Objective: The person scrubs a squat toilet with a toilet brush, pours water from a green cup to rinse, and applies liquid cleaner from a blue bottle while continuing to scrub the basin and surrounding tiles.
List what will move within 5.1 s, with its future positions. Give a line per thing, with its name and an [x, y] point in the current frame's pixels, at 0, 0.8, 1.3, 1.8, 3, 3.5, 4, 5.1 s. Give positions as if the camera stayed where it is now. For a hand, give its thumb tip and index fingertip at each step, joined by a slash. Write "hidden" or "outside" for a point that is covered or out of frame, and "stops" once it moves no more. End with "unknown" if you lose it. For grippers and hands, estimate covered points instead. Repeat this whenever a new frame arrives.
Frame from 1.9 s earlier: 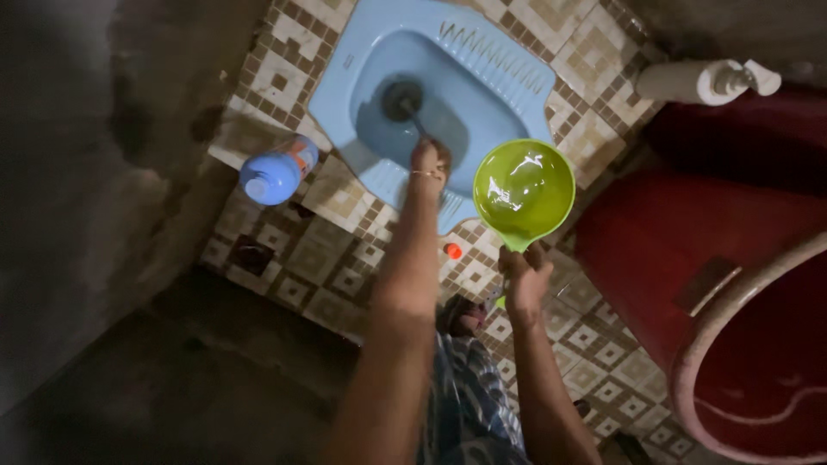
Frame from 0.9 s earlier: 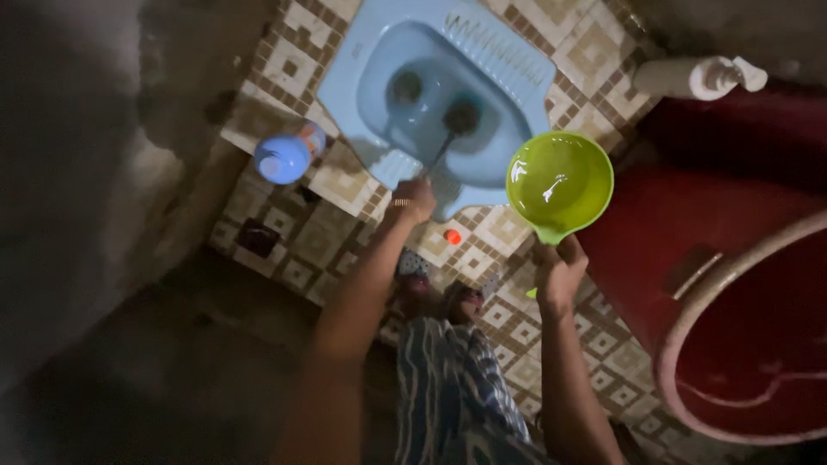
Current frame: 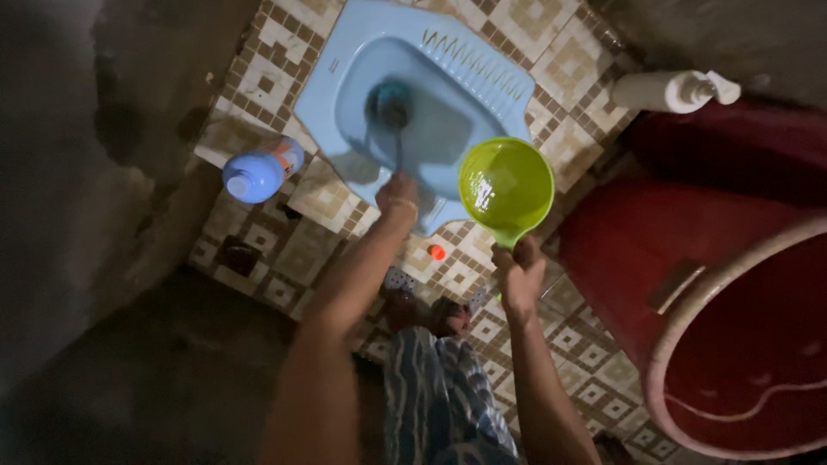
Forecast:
toilet brush with teal and grey bristles: [397, 141] [400, 173] [382, 181] [387, 174] [404, 143] [396, 157] [406, 147] [408, 144]
green plastic cup with handle: [507, 187] [514, 187] [494, 179] [496, 179] [488, 137] [490, 130] [486, 134] [486, 122]
left hand: [408, 187]/[405, 189] [415, 223]/[410, 222] [394, 227]/[388, 220] [378, 224]/[381, 223] [416, 183]/[412, 175] [404, 205]/[399, 197] [417, 189]/[421, 197] [419, 191]/[421, 197]
right hand: [502, 250]/[503, 240] [506, 246]/[509, 237] [495, 235]/[494, 229] [494, 235]/[493, 226] [474, 202]/[477, 190] [474, 202]/[477, 187] [471, 202]/[473, 189] [469, 197]/[474, 186]

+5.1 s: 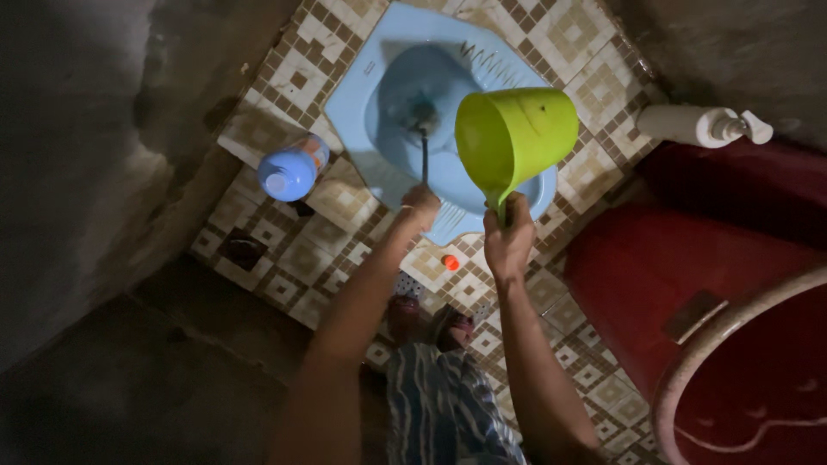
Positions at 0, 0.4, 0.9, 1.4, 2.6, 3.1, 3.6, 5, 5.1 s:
toilet brush with teal and grey bristles: [425, 151] [419, 158] [421, 169] [440, 169] [501, 177] [489, 162] [462, 138] [464, 53] [460, 33]
green plastic cup with handle: [514, 138] [515, 136] [513, 127] [515, 136] [738, 323] [705, 302] stops
left hand: [431, 200]/[432, 206] [428, 201]/[425, 204] [429, 208]/[425, 209] [433, 202]/[429, 209] [485, 207]/[496, 224] [467, 219]/[489, 242] [409, 204]/[400, 203] [373, 459]/[396, 454] [395, 459]/[400, 454]
right hand: [492, 211]/[498, 201] [494, 211]/[501, 200] [498, 210]/[503, 196] [501, 209]/[503, 200] [756, 349]/[770, 346] [501, 194]/[487, 199] [452, 194]/[452, 180] [478, 106]/[482, 107] [478, 86]/[488, 80]

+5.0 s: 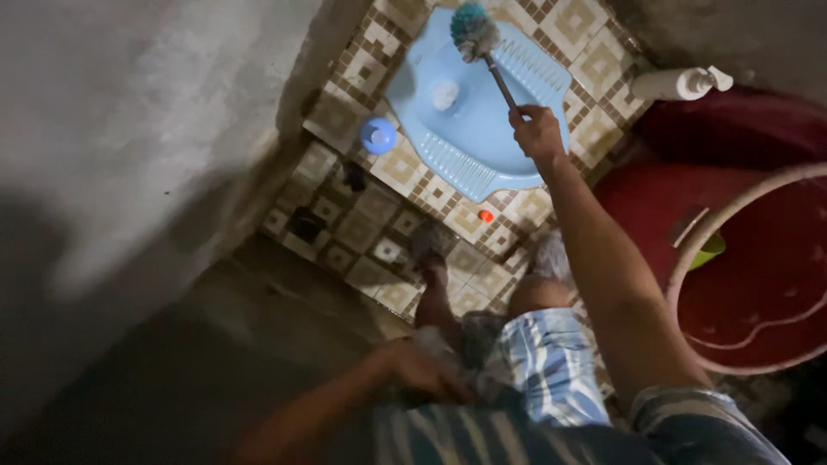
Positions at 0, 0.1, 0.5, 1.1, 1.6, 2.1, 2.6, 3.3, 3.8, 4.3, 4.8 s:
toilet brush with teal and grey bristles: [495, 72] [490, 57] [462, 45] outside outside outside outside outside outside outside outside
blue Vixal cleaner bottle: [379, 136] [379, 136] [379, 136] [343, 37] [354, 17] [356, 20] [344, 58] [342, 57] [343, 57] [340, 46] [325, 29]
left hand: [452, 410]/[469, 407] [469, 411]/[470, 410] [396, 194]/[407, 187] [364, 62]/[337, 37] [368, 40]/[350, 8] [368, 43]/[337, 11] [366, 68]/[339, 55] [365, 65]/[337, 50] [365, 67]/[336, 50] [364, 58]/[336, 38] [350, 46]/[326, 23]
right hand: [509, 112]/[511, 114] [508, 97]/[513, 92] [489, 67]/[490, 66] [483, 22]/outside [499, 13]/outside [495, 14]/outside [492, 8]/outside outside [464, 1]/outside [445, 22]/outside [424, 20]/outside

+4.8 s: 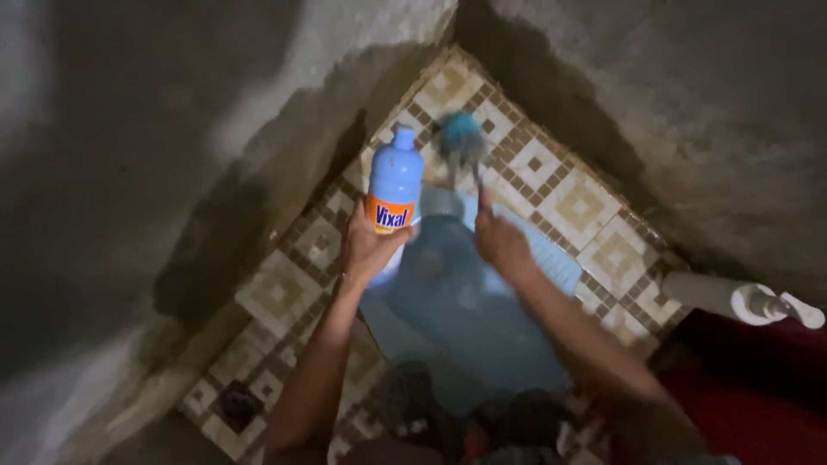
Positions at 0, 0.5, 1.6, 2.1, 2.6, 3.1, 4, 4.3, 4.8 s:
toilet brush with teal and grey bristles: [474, 173] [469, 166] [461, 208] [457, 210] [453, 214] [474, 215] [449, 200] [441, 179] [456, 149]
right hand: [488, 218]/[487, 183] [478, 213]/[480, 171] [476, 253]/[476, 207] [478, 249]/[471, 205] [474, 263]/[465, 214] [501, 251]/[482, 207] [469, 230]/[458, 209] [460, 219]/[448, 185] [467, 192]/[459, 159]

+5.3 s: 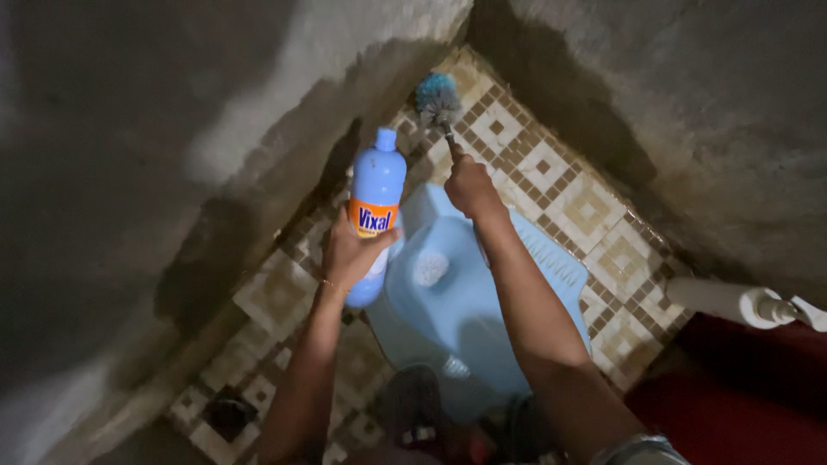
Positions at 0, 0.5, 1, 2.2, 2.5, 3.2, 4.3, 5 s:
toilet brush with teal and grey bristles: [451, 138] [447, 143] [452, 143] [453, 147] [458, 157] [489, 117] [467, 121] [480, 123]
right hand: [455, 184]/[453, 147] [456, 187]/[454, 149] [457, 188]/[456, 150] [459, 202]/[460, 160] [469, 210]/[465, 167] [495, 154]/[486, 123] [474, 161]/[473, 127] [483, 173]/[485, 137]

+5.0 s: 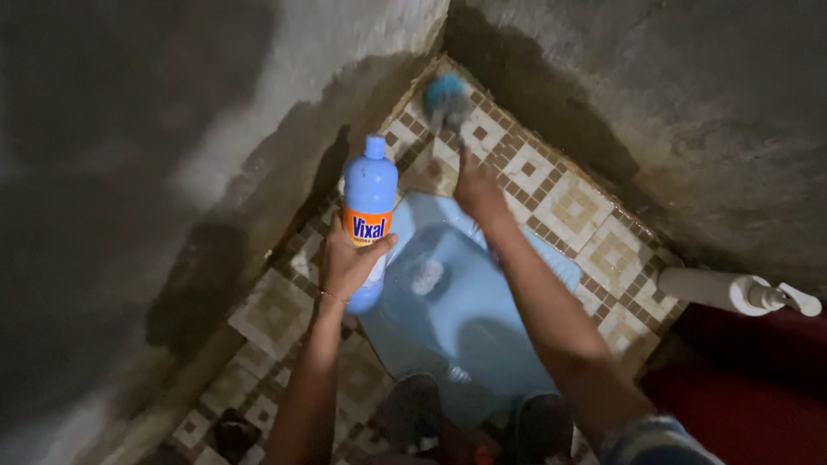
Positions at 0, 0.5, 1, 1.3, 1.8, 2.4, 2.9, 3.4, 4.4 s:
toilet brush with teal and grey bristles: [459, 136] [447, 227] [444, 127] [459, 218] [451, 130] [450, 125] [483, 145] [513, 173] [466, 153]
right hand: [466, 183]/[465, 148] [465, 274]/[462, 226] [449, 165]/[451, 132] [471, 266]/[474, 225] [462, 173]/[456, 133] [464, 169]/[457, 132] [495, 198]/[488, 156] [532, 206]/[520, 175] [481, 210]/[477, 161]

